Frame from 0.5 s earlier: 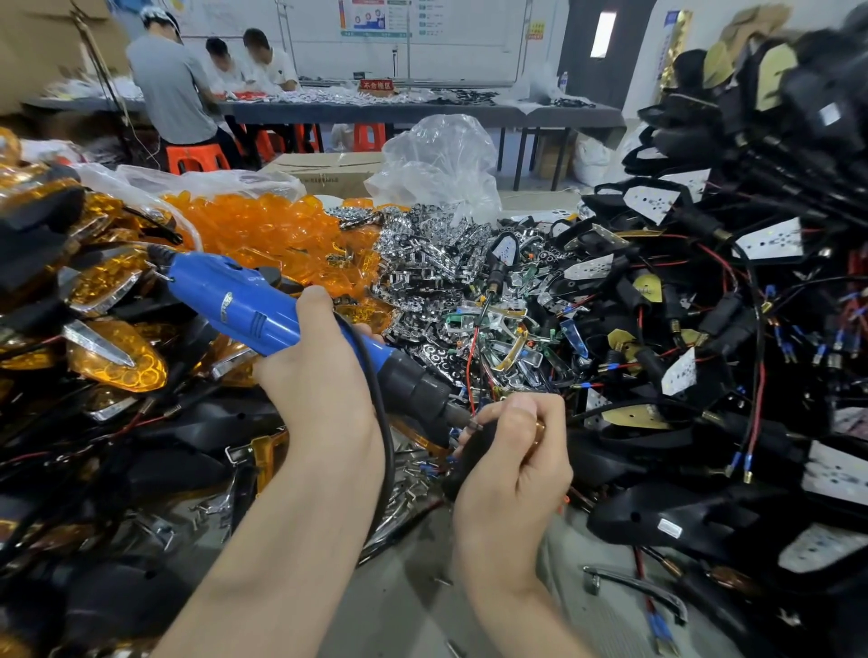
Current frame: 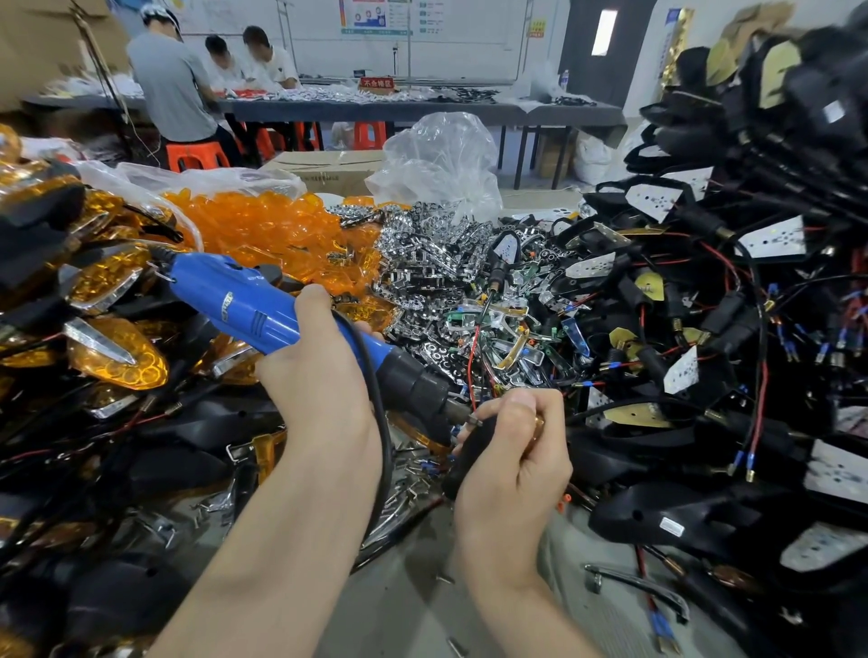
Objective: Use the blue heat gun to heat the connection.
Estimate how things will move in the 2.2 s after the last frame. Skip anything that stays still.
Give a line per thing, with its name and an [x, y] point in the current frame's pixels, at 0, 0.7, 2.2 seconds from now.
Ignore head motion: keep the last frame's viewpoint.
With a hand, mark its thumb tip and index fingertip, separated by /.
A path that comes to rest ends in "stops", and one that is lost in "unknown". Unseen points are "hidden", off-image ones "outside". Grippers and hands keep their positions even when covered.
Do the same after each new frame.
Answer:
blue electric heat gun tool: [315, 338] [311, 338] outside
black and amber turn signal lamp: [484, 444] [479, 442] outside
right hand: [522, 394]/[489, 417] [514, 391]/[486, 416] outside

